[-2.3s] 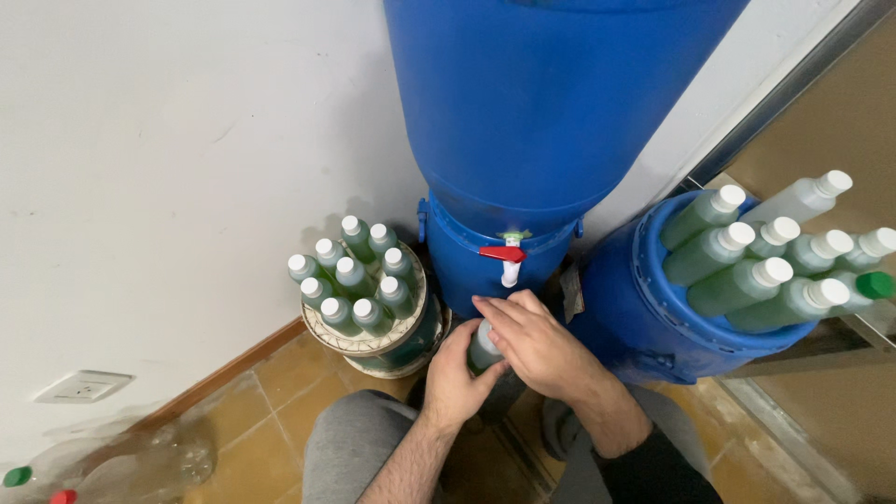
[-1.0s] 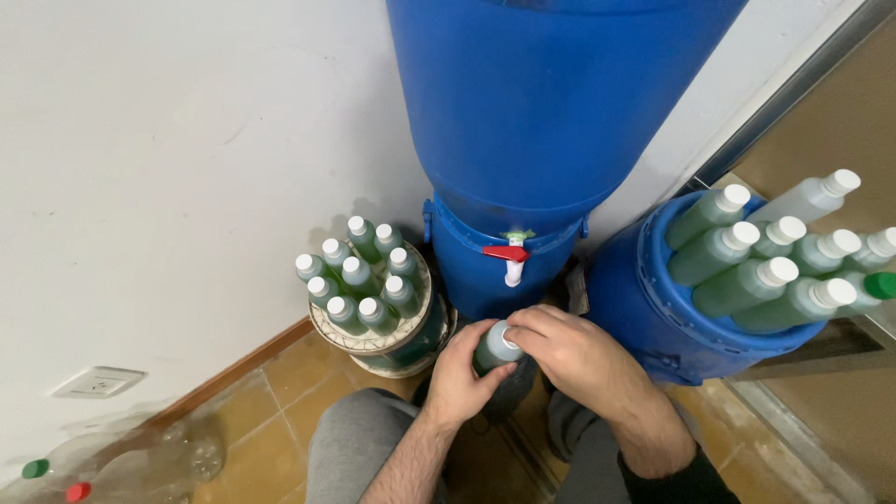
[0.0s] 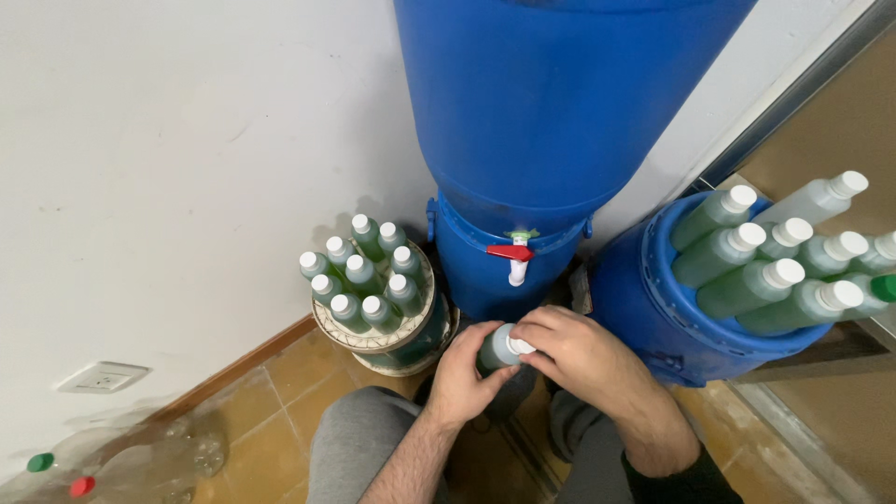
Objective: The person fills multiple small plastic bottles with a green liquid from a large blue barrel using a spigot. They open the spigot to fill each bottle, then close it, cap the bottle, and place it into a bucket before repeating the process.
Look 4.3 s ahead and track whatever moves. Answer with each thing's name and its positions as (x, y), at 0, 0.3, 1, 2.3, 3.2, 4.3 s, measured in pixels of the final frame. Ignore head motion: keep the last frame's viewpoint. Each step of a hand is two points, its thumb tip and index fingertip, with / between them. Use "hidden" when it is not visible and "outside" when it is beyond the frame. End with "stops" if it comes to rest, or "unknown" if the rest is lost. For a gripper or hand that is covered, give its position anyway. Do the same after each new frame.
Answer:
plastic bottle of green liquid: (498, 349) (498, 351) (495, 344) (497, 348) (814, 135) (764, 206)
white screw cap: (521, 340) (516, 345) (511, 333) (519, 328) outside hidden
left hand: (518, 367)/(504, 327) (517, 370)/(504, 328) (511, 362)/(496, 322) (518, 367)/(501, 323) (520, 355)/(511, 337) (517, 356)/(511, 349)
right hand: (523, 357)/(515, 340) (528, 354)/(506, 352) (519, 370)/(506, 321) (505, 319)/(533, 335) (877, 114)/outside (779, 192)/(781, 181)

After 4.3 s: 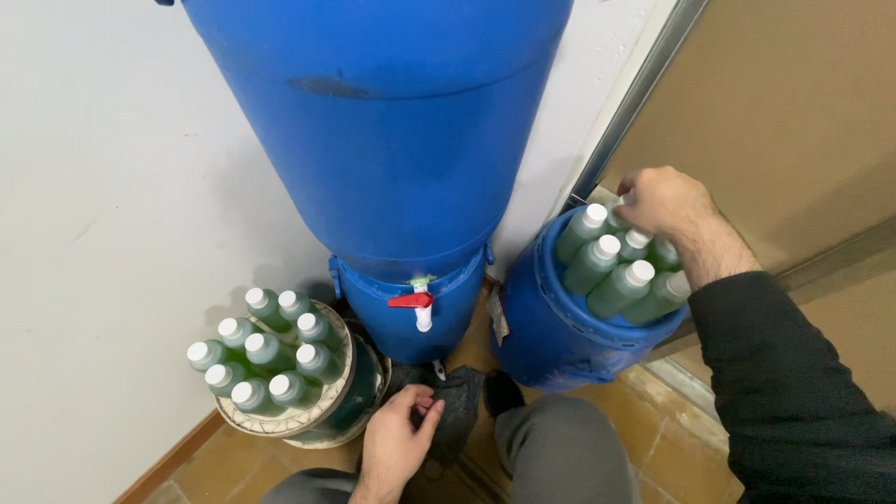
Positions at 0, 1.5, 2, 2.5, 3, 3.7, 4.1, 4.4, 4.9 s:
translucent plastic bottle: hidden (426, 407) (422, 421) (418, 409) (411, 400) (429, 381) (429, 354) (423, 345) (427, 365)
white screw cap: hidden (437, 368) (443, 385) (446, 374) (462, 354) hidden hidden hidden hidden
left hand: (439, 404)/(433, 398) (455, 417)/(429, 375) (449, 437)/(437, 405) (440, 426)/(426, 381) (439, 414)/(420, 375) (411, 410)/(392, 372) (415, 322)/(393, 296) (415, 317)/(392, 301) (430, 306)/(408, 326)
right hand: (622, 209)/(623, 198) (431, 381)/(431, 373) (423, 386)/(453, 384) (433, 397)/(454, 385) (453, 375)/(440, 358) (417, 403)/(431, 375) (412, 374)/(426, 342) (407, 362)/(422, 331) (413, 361)/(428, 340)

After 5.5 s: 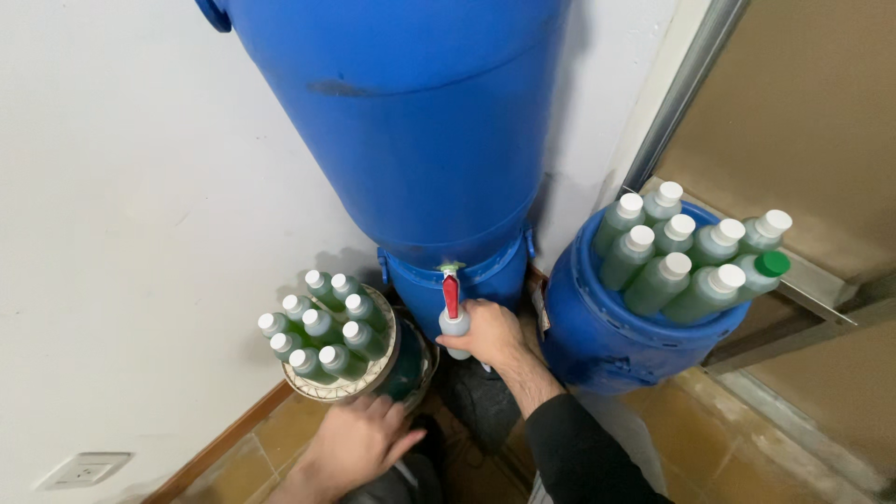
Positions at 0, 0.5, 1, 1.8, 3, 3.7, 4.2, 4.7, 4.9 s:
left hand: (424, 433)/(390, 427) (377, 486)/(386, 476) (354, 488)/(366, 481) (348, 491)/(358, 482) stops

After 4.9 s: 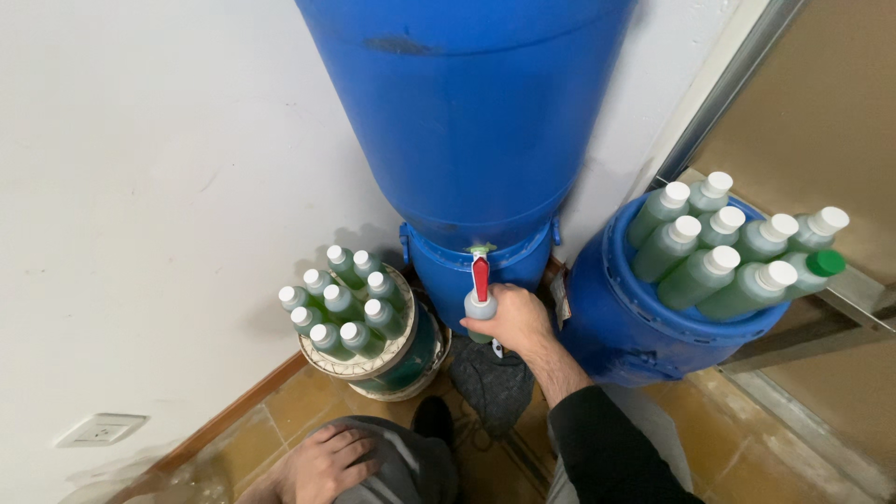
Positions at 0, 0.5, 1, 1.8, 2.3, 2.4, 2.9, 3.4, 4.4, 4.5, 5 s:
left hand: (368, 475)/(380, 463) (365, 473)/(379, 463) (365, 473)/(379, 461) (365, 473)/(380, 461) (367, 495)/(375, 450) (376, 482)/(372, 448) (496, 278)/(462, 279) (499, 303)/(474, 292) (484, 296)/(476, 292) (485, 292)/(475, 286) (482, 292)/(473, 284)

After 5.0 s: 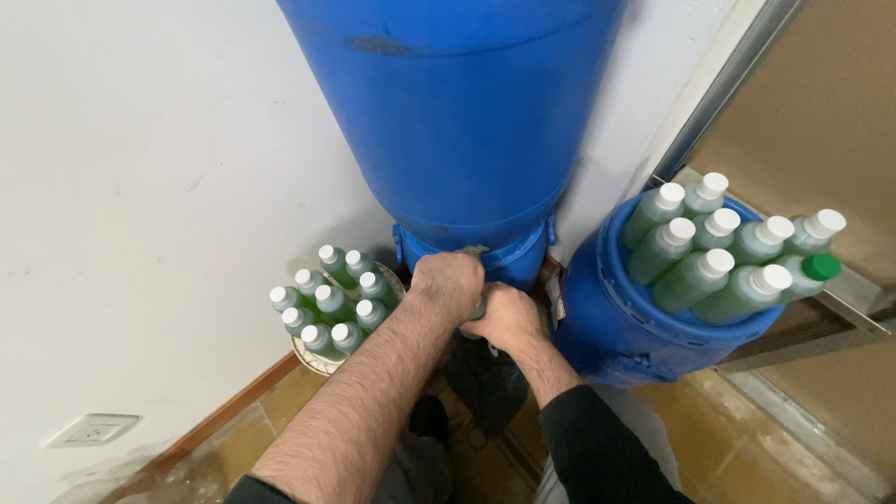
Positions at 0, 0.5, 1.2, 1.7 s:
translucent plastic bottle: (475, 315) (471, 310) (481, 320) (473, 358)
left hand: (468, 289)/(460, 282) (466, 268)/(463, 268) (447, 317)/(451, 317) (483, 375)/(469, 337)
right hand: (453, 324)/(478, 302) (455, 325)/(475, 300) (466, 338)/(484, 312) (460, 388)/(470, 341)

